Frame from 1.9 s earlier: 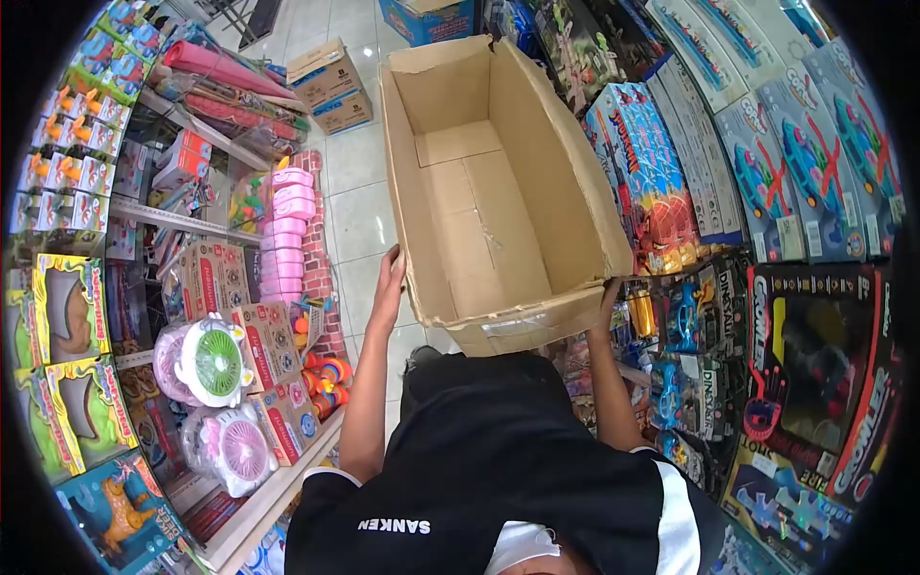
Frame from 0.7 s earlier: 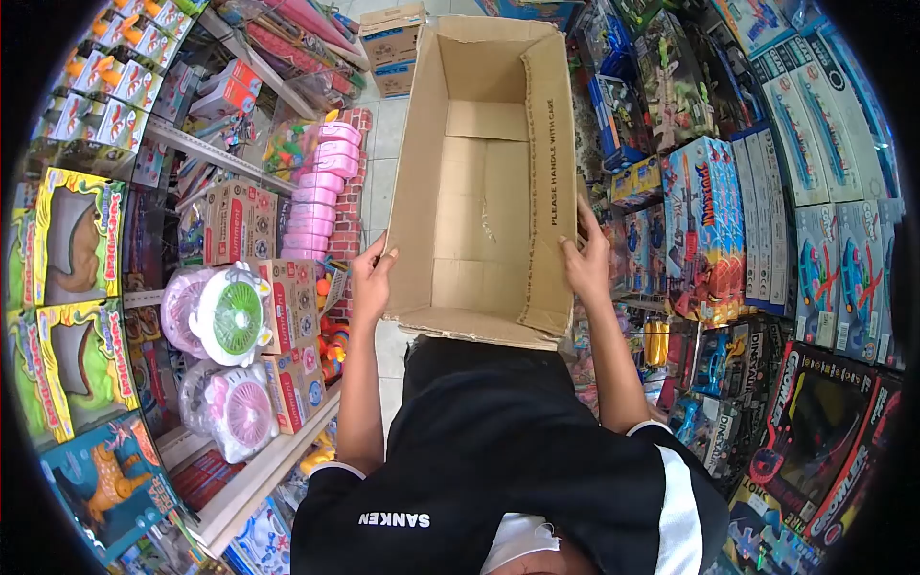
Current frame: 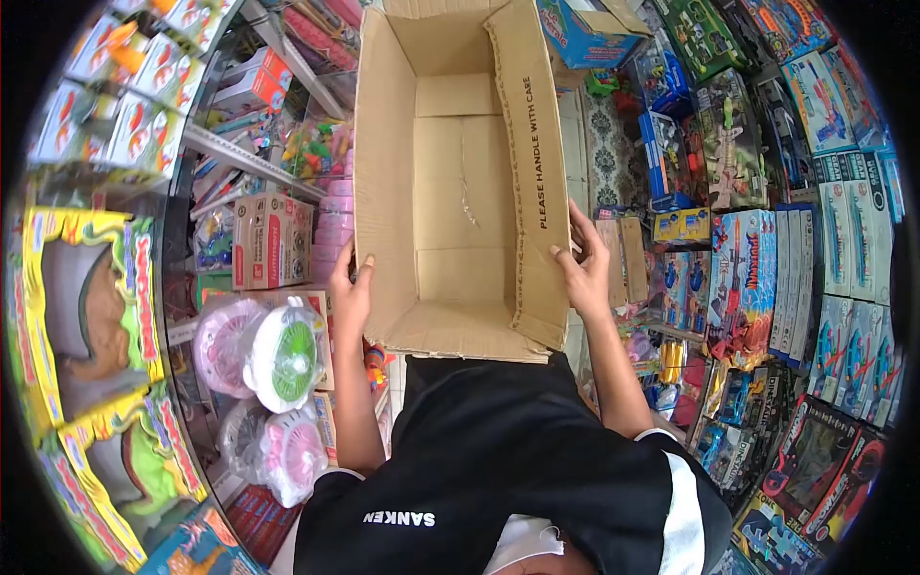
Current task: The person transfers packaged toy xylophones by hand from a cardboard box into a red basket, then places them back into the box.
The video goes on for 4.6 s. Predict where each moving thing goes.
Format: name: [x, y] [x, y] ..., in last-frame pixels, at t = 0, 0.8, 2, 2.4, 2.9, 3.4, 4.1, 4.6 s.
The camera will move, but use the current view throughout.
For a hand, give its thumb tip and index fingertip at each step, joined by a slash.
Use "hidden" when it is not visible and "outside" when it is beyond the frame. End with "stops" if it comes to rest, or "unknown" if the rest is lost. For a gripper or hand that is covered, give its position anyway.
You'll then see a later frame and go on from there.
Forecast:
large empty brown cardboard box: [460, 180] [479, 22] outside outside outside outside outside outside
left hand: [370, 260]/[361, 237] [410, 64]/[409, 48] outside outside outside [390, 34]/[395, 43] [414, 70]/[415, 77] [472, 57]/[473, 64]
right hand: [561, 250]/[570, 202] [551, 54]/[555, 55] outside outside outside [499, 29]/[499, 42] [550, 108]/[549, 120] [588, 128]/[584, 138]

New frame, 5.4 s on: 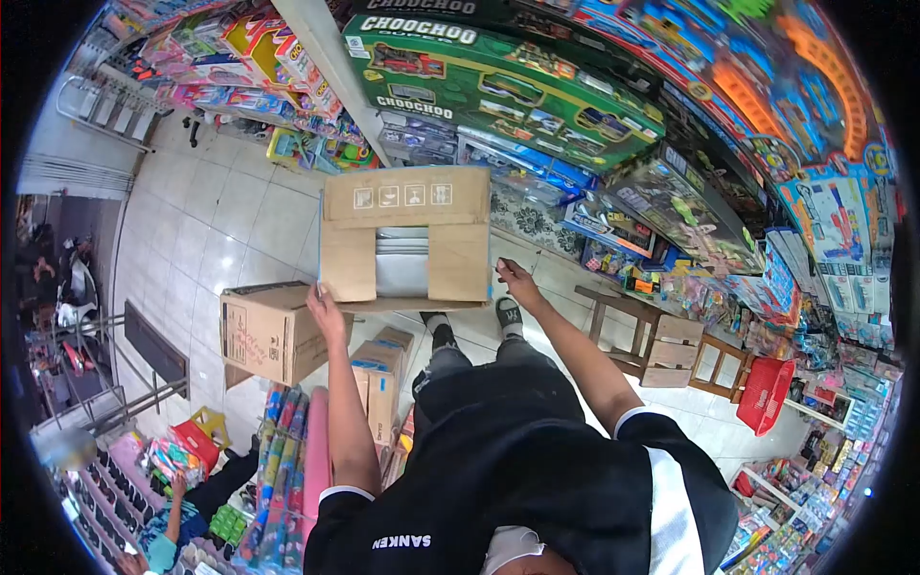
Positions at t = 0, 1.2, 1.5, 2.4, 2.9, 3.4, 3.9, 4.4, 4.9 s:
blue printed cardboard box with brown flaps: [405, 240] [481, 289] [538, 328] [670, 346] [676, 348] [687, 339] [690, 340] [698, 346] [694, 347]
left hand: [322, 290]/[316, 286] [391, 314]/[390, 320] [468, 362]/[461, 366] [653, 378]/[638, 378] [669, 373]/[655, 372] [676, 368]/[669, 358] [689, 383]/[698, 363] [695, 387]/[701, 362] [688, 374]/[681, 361]
right hand: [499, 265]/[497, 264] [569, 323]/[568, 336] [622, 360]/[617, 369] [720, 403]/[711, 403] [721, 400]/[713, 399] [732, 392]/[731, 385] [688, 379]/[689, 368] [708, 385]/[712, 376] [677, 384]/[686, 370]

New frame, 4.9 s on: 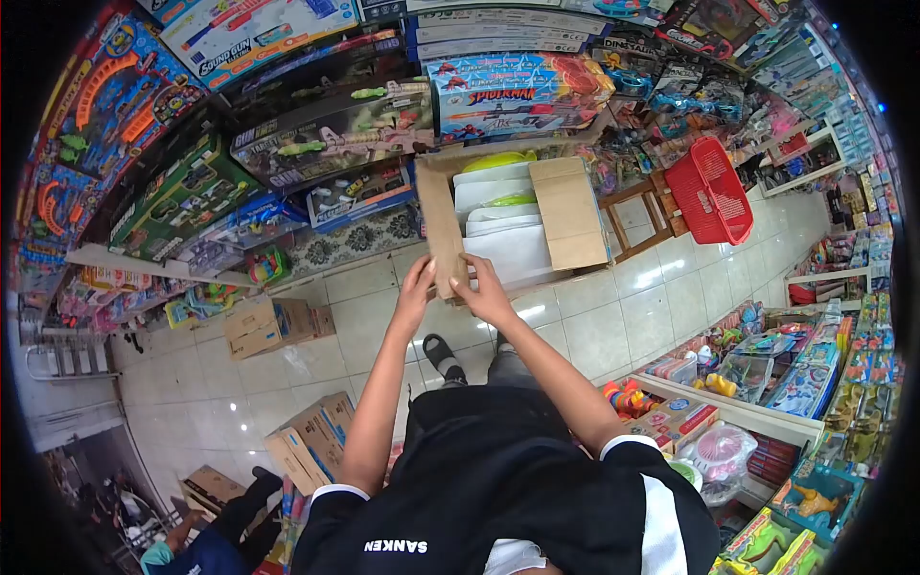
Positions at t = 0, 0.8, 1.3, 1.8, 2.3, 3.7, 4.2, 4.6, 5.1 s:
blue printed cardboard box with brown flaps: [506, 223] [504, 221] [523, 212] [550, 202] [533, 210] [517, 211] [525, 226] [527, 243] [527, 247]
left hand: [431, 264]/[435, 256] [453, 276]/[455, 261] [561, 255]/[552, 241] [613, 235]/[607, 214] [610, 243]/[615, 225] [416, 167]/[406, 167] [418, 182]/[425, 179] [433, 201]/[434, 209] [441, 214]/[424, 207]
right hand: [456, 280]/[464, 257] [513, 271]/[504, 263] [595, 234]/[593, 214] [634, 206]/[609, 195] [623, 229]/[624, 216] [570, 134]/[568, 126] [573, 157]/[569, 159] [583, 170]/[581, 182] [585, 192]/[590, 178]

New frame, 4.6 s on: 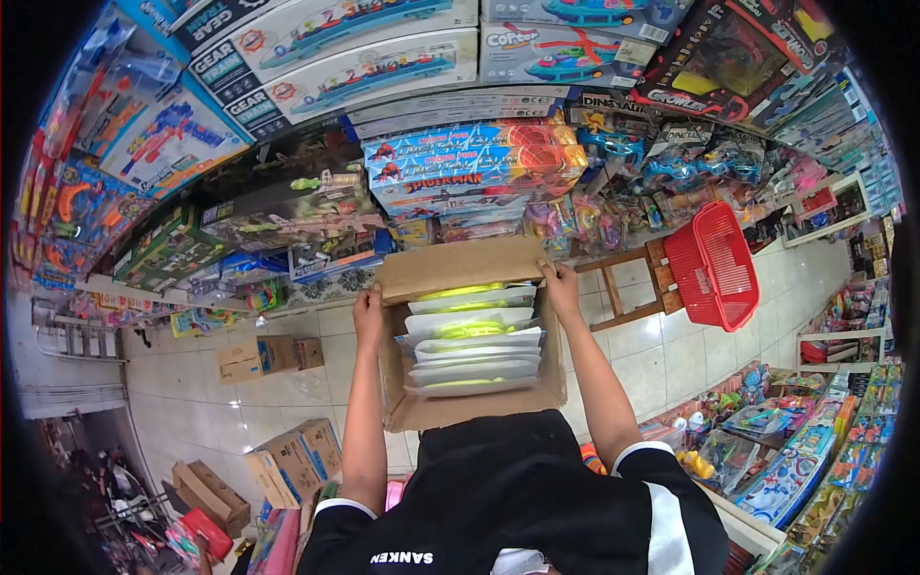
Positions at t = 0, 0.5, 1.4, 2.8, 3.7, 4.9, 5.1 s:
blue printed cardboard box with brown flaps: [469, 338] [468, 343] [469, 306] [464, 293] stops
packaged green apple-shaped toy: [473, 387] [473, 387] [473, 387] [444, 285] [452, 331] [399, 350] [394, 337]
packaged green apple-shaped toy: [474, 372] [474, 372] [474, 372] [474, 372] hidden [489, 357] [540, 332]
left hand: [377, 288]/[381, 293] [378, 307]/[366, 295] [379, 279]/[376, 272] [416, 337]/[416, 322] [401, 368]/[400, 348] [342, 376]/[351, 363] [335, 370]/[344, 355]
right hand: [542, 261]/[541, 270] [540, 286]/[551, 268] [551, 258]/[553, 254] [489, 358]/[502, 325] [495, 360]/[492, 345] [529, 342]/[542, 342] [591, 350]/[595, 339]

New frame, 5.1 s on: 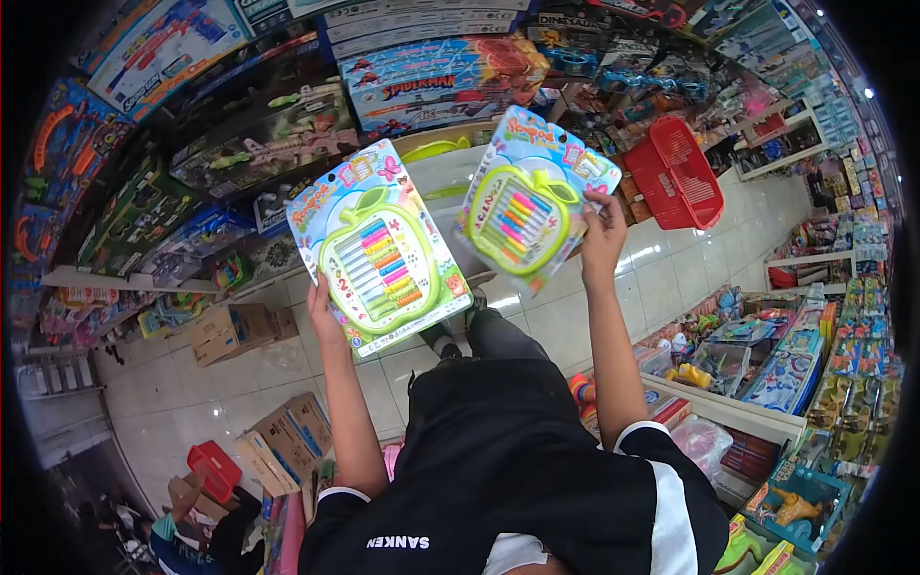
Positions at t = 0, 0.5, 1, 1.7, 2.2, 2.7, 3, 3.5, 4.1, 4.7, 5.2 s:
packaged green apple-shaped toy: [378, 247] [472, 226] [653, 252] [678, 215] [687, 143] [683, 129] [679, 127] [678, 126] [681, 137] [689, 174] [664, 191]
packaged green apple-shaped toy: [532, 198] [633, 245] [668, 284] [692, 257] [737, 233] [726, 184] [706, 167] [663, 193] [665, 210] hidden hidden
left hand: [322, 277]/[330, 263] [422, 232]/[426, 222] [654, 262]/[645, 249] [679, 225]/[669, 214] [676, 131]/[669, 127] [672, 115]/[665, 110] [669, 116]/[663, 109] [672, 119]/[665, 114] [675, 131]/[666, 124] [691, 162]/[684, 157] [653, 162]/[649, 155]
right hand: [585, 208]/[586, 197] [695, 245]/[710, 232] [716, 282]/[720, 274] [716, 280]/[716, 274] [749, 255]/[753, 259] [743, 208]/[751, 207] [721, 180]/[727, 170] [676, 187]/[679, 175] [672, 196]/[661, 200] [703, 210]/[692, 204] [670, 209]/[676, 227]

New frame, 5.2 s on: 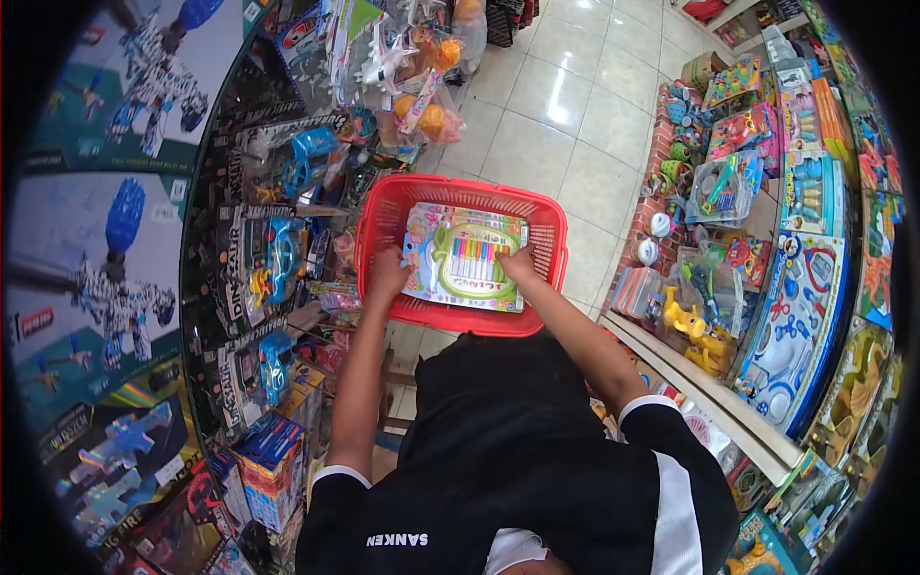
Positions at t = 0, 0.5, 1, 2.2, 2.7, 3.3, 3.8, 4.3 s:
left hand: [413, 267]/[401, 260] [420, 269]/[406, 264] [417, 299]/[407, 300] [478, 429]/[471, 425] [467, 455]/[466, 456] [448, 483]/[445, 482] [425, 515]/[422, 512] [386, 516]/[387, 515]
right hand: [495, 254]/[527, 245] [504, 256]/[529, 232] [545, 265]/[552, 248] [593, 430]/[592, 429] [571, 450]/[570, 447] [530, 508]/[532, 505] [512, 522]/[513, 519] [498, 519]/[499, 516]

